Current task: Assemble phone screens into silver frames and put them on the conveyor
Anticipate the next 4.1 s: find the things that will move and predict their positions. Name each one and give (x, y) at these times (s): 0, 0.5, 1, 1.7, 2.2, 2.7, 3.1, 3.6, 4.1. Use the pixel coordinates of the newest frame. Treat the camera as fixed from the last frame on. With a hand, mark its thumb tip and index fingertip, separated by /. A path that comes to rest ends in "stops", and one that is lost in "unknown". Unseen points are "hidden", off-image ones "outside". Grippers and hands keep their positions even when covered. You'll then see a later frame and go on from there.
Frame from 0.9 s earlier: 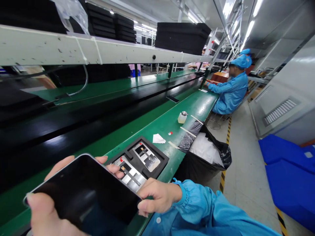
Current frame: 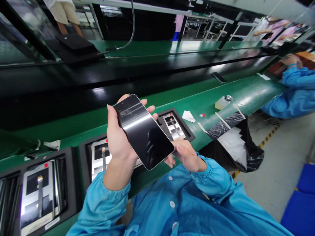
black-screen phone in silver frame: (144, 131) (142, 130) (145, 135) (168, 155) (165, 146) (133, 129) (140, 136) (139, 140) (136, 137)
left hand: (108, 103)/(129, 98) (105, 103)/(126, 97) (136, 104)/(146, 103) (168, 123)/(180, 127) (158, 114)/(166, 119) (82, 94)/(117, 92) (82, 101)/(121, 100) (56, 114)/(115, 103) (65, 109)/(113, 100)
right hand: (176, 146)/(171, 166) (172, 150)/(176, 165) (170, 140)/(158, 138) (186, 128)/(159, 134) (176, 134)/(158, 130) (160, 151)/(162, 160) (164, 156)/(171, 169) (155, 169)/(163, 182) (155, 175)/(156, 187)

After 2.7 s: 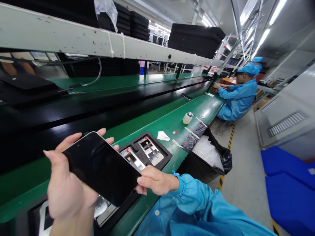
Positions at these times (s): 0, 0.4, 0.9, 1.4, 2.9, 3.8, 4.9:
black-screen phone in silver frame: (102, 168) (111, 174) (109, 178) (106, 176) (94, 171) (97, 161) (87, 165)
left hand: (38, 146)/(82, 135) (37, 155)/(86, 142) outside/(77, 148) (13, 169)/(76, 145) (22, 160)/(68, 141) (74, 145)/(93, 134) unknown
right hand: (135, 183)/(142, 194) (140, 187)/(153, 202) (133, 209)/(146, 223) (132, 217)/(138, 234) (130, 176)/(141, 200) (131, 178)/(140, 199) (129, 182)/(138, 177)

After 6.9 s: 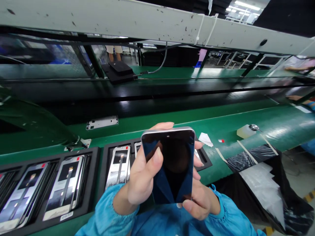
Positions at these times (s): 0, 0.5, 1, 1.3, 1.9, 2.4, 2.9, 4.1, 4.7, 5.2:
black-screen phone in silver frame: (170, 165) (169, 154) (161, 142) (161, 141) (160, 141) (159, 140) (155, 138) (162, 143) (162, 144) (137, 131)
left hand: (161, 146)/(171, 127) (159, 130)/(163, 109) (149, 118)/(151, 108) (149, 118)/(151, 109) (146, 118)/(149, 110) (144, 118)/(147, 109) (143, 117)/(141, 107) (138, 120)/(162, 118) (141, 117)/(154, 112) (124, 111)/(139, 104)
right hand: (180, 212)/(179, 207) (181, 192)/(185, 202) (173, 176)/(183, 196) (170, 177)/(174, 199) (166, 179)/(168, 205) (159, 184)/(161, 207) (177, 164)/(181, 187) (188, 157)/(184, 187) (180, 167)/(172, 175) (176, 168)/(174, 183)

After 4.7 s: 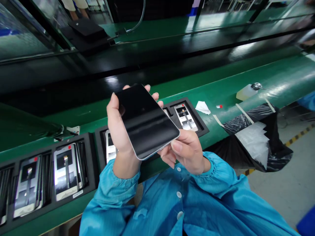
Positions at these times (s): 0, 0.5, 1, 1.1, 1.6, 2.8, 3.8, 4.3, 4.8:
black-screen phone in silver frame: (147, 121) (111, 109) (129, 111) (131, 112) (132, 114) (142, 149) (176, 142) (179, 92) (192, 73)
empty silver phone frame: (151, 88) (151, 88) (151, 88) (151, 88) (151, 88) (151, 88) (151, 88) (151, 88) (168, 80)
left hand: (114, 91)/(132, 81) (82, 84)/(109, 74) (72, 107)/(73, 80) (77, 105)/(79, 82) (93, 97)/(91, 80) (50, 133)/(139, 104) (178, 106)/(189, 114) (144, 76)/(149, 81) (164, 83)/(158, 76)
right hand: (169, 145)/(162, 154) (166, 145)/(167, 158) (159, 160)/(159, 158) (160, 159)/(159, 159) (165, 153)/(164, 159) (182, 156)/(183, 164) (194, 111)/(171, 116) (180, 97)/(176, 103) (191, 75)/(191, 78)

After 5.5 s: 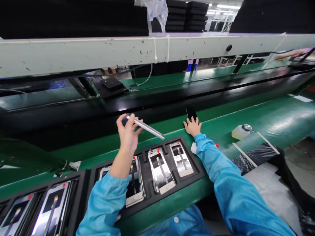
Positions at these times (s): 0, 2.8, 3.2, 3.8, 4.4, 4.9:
black-screen phone in silver frame: (191, 114) (206, 111) stops
empty silver phone frame: (145, 127) (121, 193) (155, 177) (168, 169) (160, 171) (157, 187)
screen panel with flex cable: (181, 159) (186, 158) (169, 136) (172, 139) (172, 141) (180, 156)
small film with red pull tab: hidden (179, 131) (174, 125) (179, 129) (216, 144) (217, 145)
left hand: (135, 114)/(127, 115) (109, 145)/(148, 129) (141, 139)/(167, 136) (168, 168)/(176, 140) (142, 137)/(170, 134) (140, 147)/(180, 144)
right hand: (185, 122)/(188, 119) (177, 148)/(182, 154) (173, 149)/(173, 151) (182, 138)/(182, 130) (213, 137)/(218, 144) (218, 144)/(219, 149)

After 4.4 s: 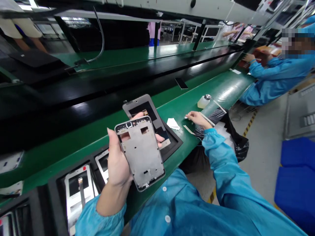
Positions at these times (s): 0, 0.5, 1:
empty silver phone frame: (141, 152) (145, 169) (146, 174)
screen panel with flex cable: (148, 120) (158, 131) (158, 133)
left hand: (108, 123)/(144, 114) (107, 133)/(156, 121) (110, 133)/(157, 122)
right hand: (182, 112)/(187, 117) (186, 118)/(188, 121) (187, 116)/(189, 118)

